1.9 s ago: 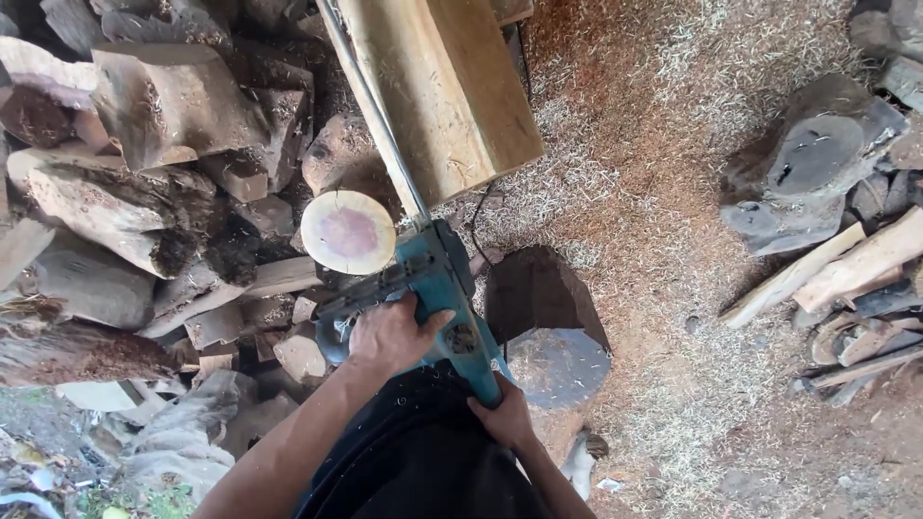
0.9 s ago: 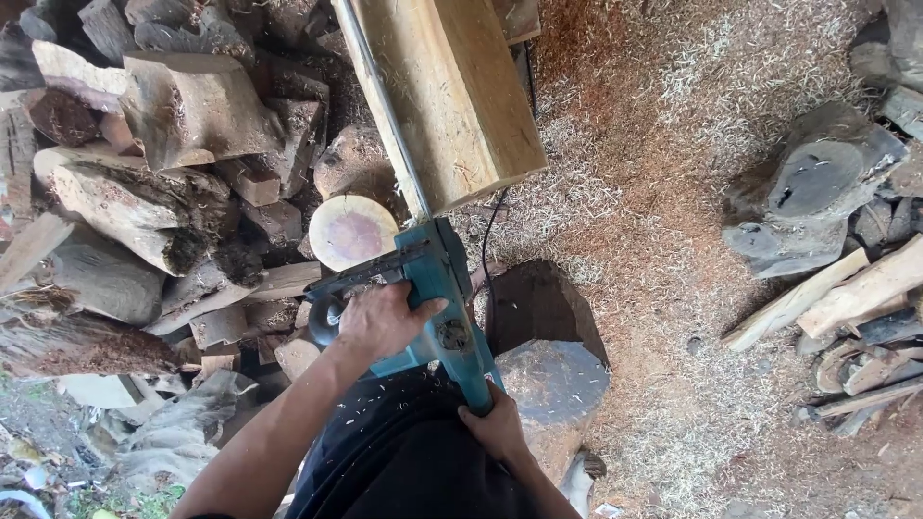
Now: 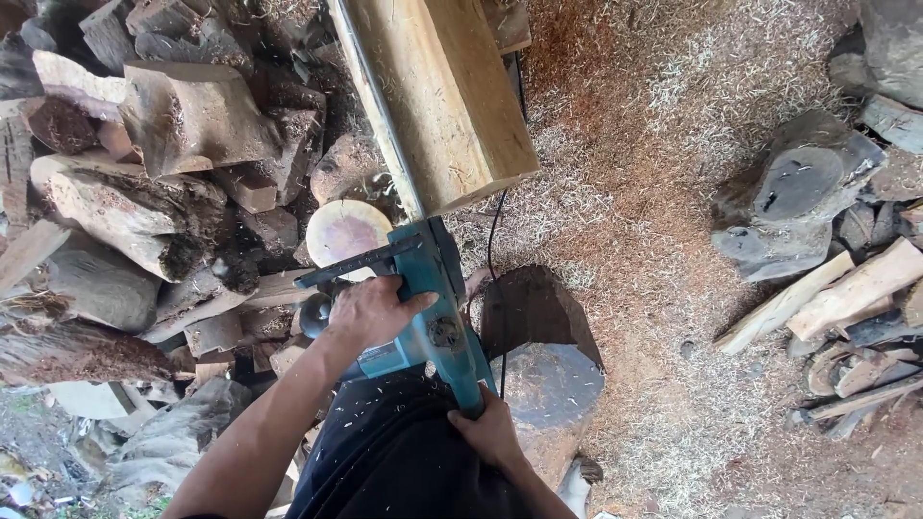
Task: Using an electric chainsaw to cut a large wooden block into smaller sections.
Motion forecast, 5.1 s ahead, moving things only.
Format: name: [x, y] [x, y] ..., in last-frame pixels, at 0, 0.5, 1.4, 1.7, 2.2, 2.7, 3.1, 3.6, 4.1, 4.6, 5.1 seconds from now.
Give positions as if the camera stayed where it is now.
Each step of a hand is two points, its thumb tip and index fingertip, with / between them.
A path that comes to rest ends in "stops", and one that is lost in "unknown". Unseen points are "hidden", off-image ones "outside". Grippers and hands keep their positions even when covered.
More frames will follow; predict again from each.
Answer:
left hand: [435, 290]/[401, 309] [433, 280]/[393, 305] [431, 275]/[394, 301] [431, 272]/[391, 300] [432, 268]/[386, 296] [432, 264]/[388, 295] [446, 280]/[410, 303] [452, 293]/[416, 308] [439, 302]/[410, 315] stops
right hand: [451, 412]/[460, 396] [449, 410]/[459, 391] [447, 411]/[460, 391] [445, 410]/[460, 392] [443, 411]/[459, 395] [446, 411]/[462, 387] [461, 404]/[470, 382] [459, 395]/[465, 381] [448, 386]/[459, 357] [439, 374]/[449, 349] [439, 370]/[452, 342]

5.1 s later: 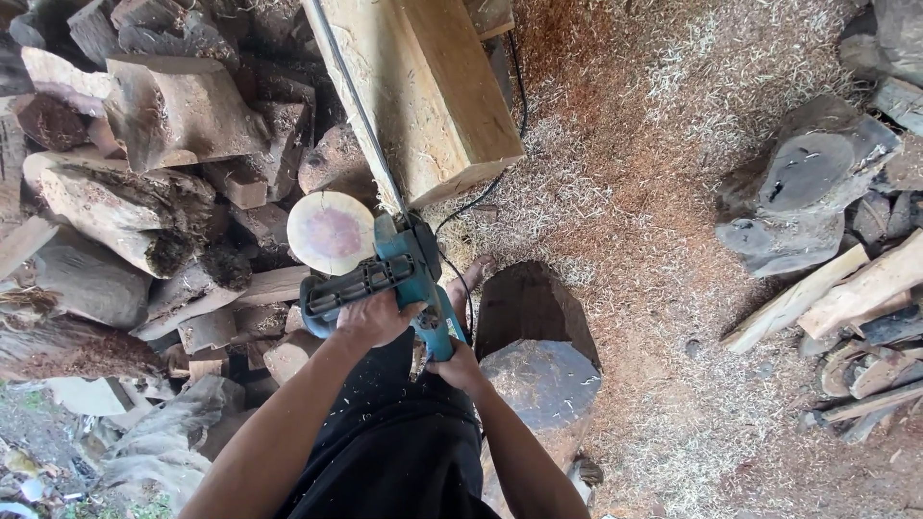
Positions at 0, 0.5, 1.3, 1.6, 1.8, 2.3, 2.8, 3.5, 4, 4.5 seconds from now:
left hand: [425, 298]/[397, 310] [418, 290]/[385, 307] [413, 274]/[380, 293] [416, 272]/[365, 281] [414, 271]/[364, 284] [413, 267]/[361, 280] [424, 281]/[390, 302] [420, 292]/[387, 307] [415, 280]/[382, 291] [410, 269]/[384, 279]
right hand: [426, 367]/[441, 338] [424, 382]/[447, 365] [429, 394]/[453, 376] [428, 397]/[447, 387] [427, 398]/[446, 388] [429, 399]/[446, 386] [434, 389]/[451, 371] [430, 370]/[447, 351] [431, 391]/[454, 371] [427, 396]/[453, 374]

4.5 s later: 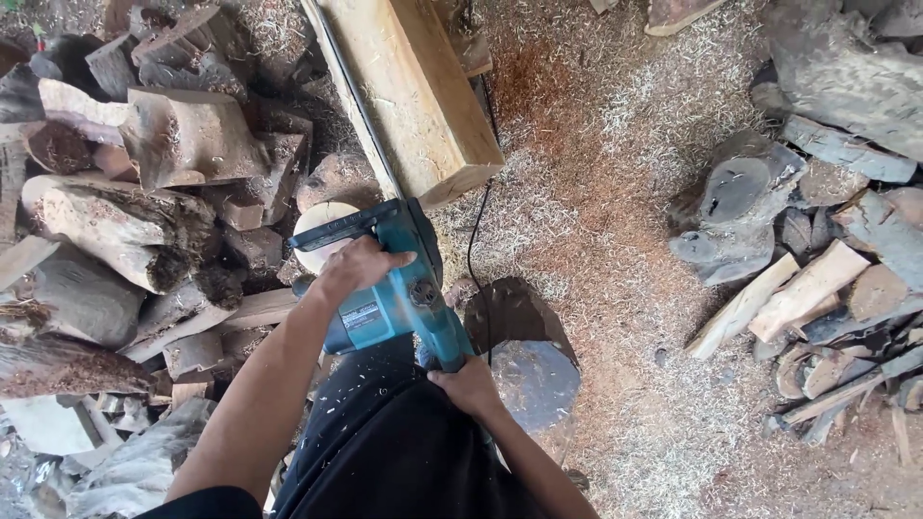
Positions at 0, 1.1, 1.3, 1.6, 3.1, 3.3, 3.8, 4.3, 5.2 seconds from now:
teal electric chainsaw: [407, 264] [439, 330] [445, 339] [456, 321] [436, 320] [407, 311] [339, 293] [377, 226] outside
left hand: [411, 259]/[386, 274] [451, 315]/[414, 343] [452, 333]/[413, 360] [459, 326]/[422, 339] [428, 313]/[398, 341] [395, 317]/[371, 331] [317, 308]/[306, 311] [358, 241]/[351, 242] outside
right hand: [428, 373]/[448, 359] [475, 446]/[488, 443] [478, 456]/[492, 447] [486, 443]/[503, 424] [474, 436]/[498, 419] [467, 424]/[492, 389] [437, 367]/[454, 323] [501, 282]/[509, 250] [823, 41]/outside

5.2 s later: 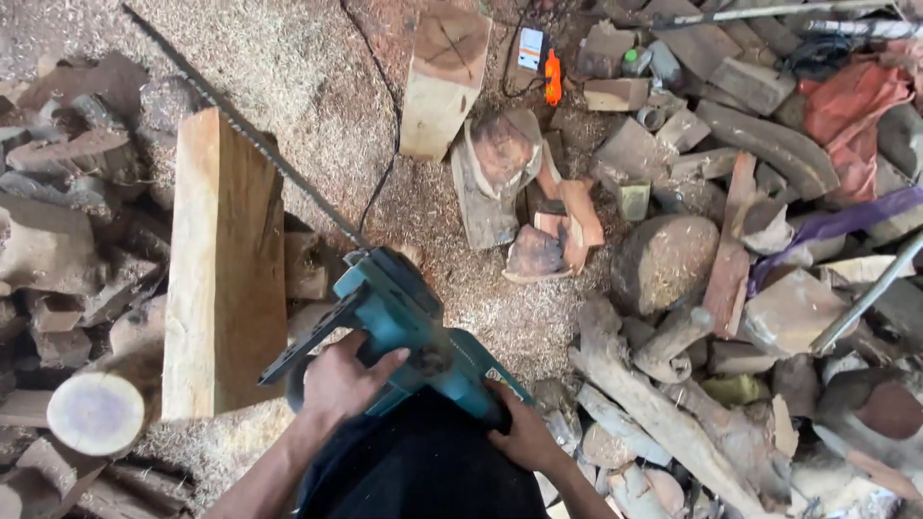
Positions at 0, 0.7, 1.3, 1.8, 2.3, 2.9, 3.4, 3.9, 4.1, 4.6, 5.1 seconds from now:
teal electric chainsaw: [397, 317] [474, 53] [485, 34] [465, 70] stops
large pale wooden block: [224, 267] [224, 267] [224, 267] [224, 267] [227, 288] [289, 296] [288, 293] [255, 294] [240, 296] [226, 293] [187, 308]
small irregular wood chunk: [307, 265] [307, 265] [307, 265] [307, 265] [307, 265] [307, 265] [307, 265] [307, 265] [307, 265] [307, 265] [318, 243]
left hand: [404, 350]/[371, 363] [478, 23]/[460, 38] [378, 207]/[372, 220] [316, 374]/[346, 369] [300, 423]/[320, 407] [269, 422]/[285, 413] [258, 403]/[270, 396] [283, 400]/[287, 396] [255, 407]/[273, 396] [256, 404]/[284, 399] [316, 257]/[337, 275]
right hand: [493, 435]/[485, 381] [498, 135]/[522, 134] [528, 62]/[539, 23] [264, 60]/[253, 47] [174, 117]/[197, 128] [230, 176]/[260, 180] [247, 154]/[270, 156] [225, 131]/[244, 128] [213, 131]/[230, 126] [194, 131]/[203, 123] [171, 248]/[180, 248]

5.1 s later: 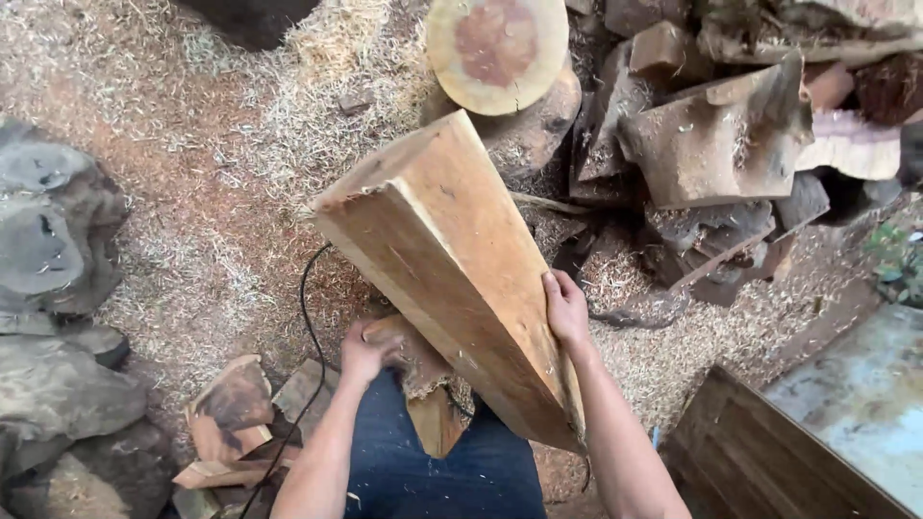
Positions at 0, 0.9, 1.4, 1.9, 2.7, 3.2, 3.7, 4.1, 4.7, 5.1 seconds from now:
large pale wooden block: [461, 274] [458, 265] [464, 260] [428, 292] [449, 330] [472, 403] stops
small irregular wood chunk: [411, 356] [459, 48] [484, 91] [484, 91] [484, 91] [484, 91] [484, 91] [484, 91] hidden hidden
left hand: [404, 340]/[376, 321] [420, 4]/outside [378, 142]/[374, 161] [316, 190]/[315, 210] [405, 334]/[364, 337] outside outside outside outside outside
right hand: [546, 273]/[541, 267] [616, 364]/[599, 357] [592, 379]/[586, 370] [566, 391]/[560, 391] [558, 366]/[554, 370] [586, 406]/[592, 387] [654, 448]/[655, 432] [630, 485]/[627, 459] [679, 477]/[672, 458] outside

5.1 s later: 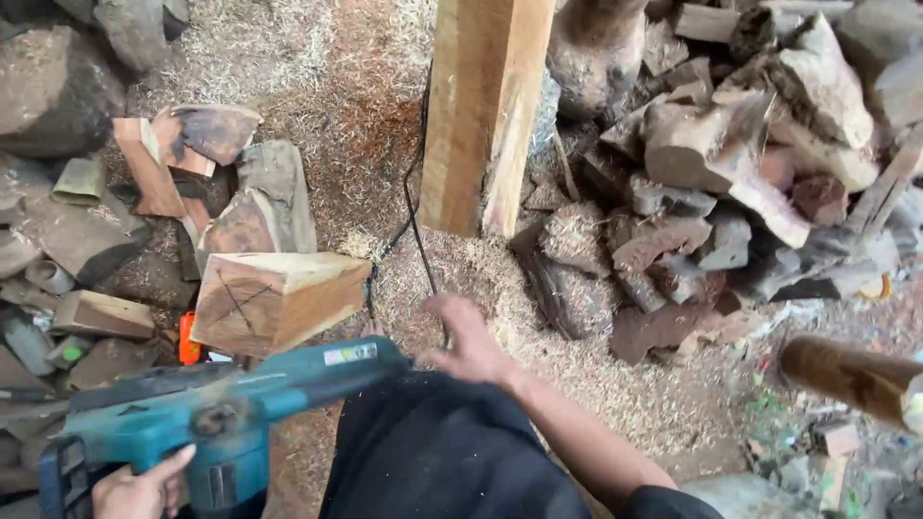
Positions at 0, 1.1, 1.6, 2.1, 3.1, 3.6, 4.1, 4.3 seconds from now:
teal electric chainsaw: [187, 432] [406, 328] [412, 286] [413, 285] [413, 280] stops
left hand: [195, 441]/[176, 481] [379, 357]/[376, 345] [386, 300]/[387, 293] [395, 290]/[392, 279] [388, 288]/[387, 286] stops
right hand: [419, 357]/[423, 305] [377, 420]/[399, 410] [383, 367]/[397, 368] stops

